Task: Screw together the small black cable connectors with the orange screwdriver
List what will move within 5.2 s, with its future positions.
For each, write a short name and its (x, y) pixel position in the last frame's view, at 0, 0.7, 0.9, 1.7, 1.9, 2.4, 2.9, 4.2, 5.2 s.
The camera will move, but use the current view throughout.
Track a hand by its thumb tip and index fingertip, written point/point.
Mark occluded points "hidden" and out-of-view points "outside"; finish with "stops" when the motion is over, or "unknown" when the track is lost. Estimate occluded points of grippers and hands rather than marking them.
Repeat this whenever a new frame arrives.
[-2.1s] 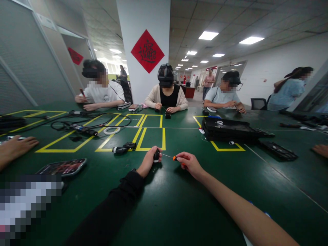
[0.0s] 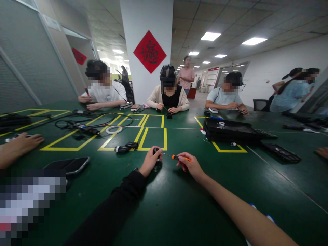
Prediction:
left hand: (163, 149)/(162, 150) (160, 148)/(163, 150) (158, 147)/(163, 150) (163, 150)/(163, 150) (163, 151)/(163, 150) (163, 152)/(165, 150) (165, 152)/(165, 153) stops

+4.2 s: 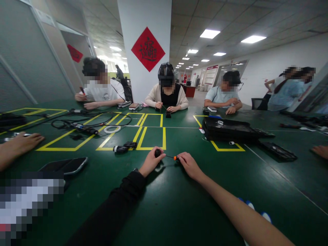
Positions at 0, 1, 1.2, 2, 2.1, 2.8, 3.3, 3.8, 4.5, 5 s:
left hand: (165, 154)/(163, 153) (165, 154)/(163, 152) (165, 154)/(164, 153) (165, 154)/(163, 153) (165, 154)/(163, 153) (162, 150)/(164, 152) (162, 149)/(163, 152) (159, 148)/(161, 151) (158, 147)/(162, 152) (165, 155)/(164, 153)

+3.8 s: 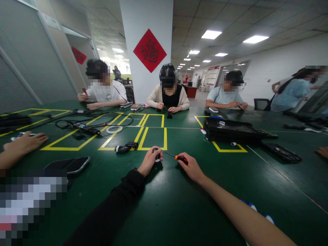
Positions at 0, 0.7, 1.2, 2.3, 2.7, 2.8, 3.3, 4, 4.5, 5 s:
left hand: (160, 149)/(162, 151) (159, 147)/(163, 152) (167, 155)/(165, 154) stops

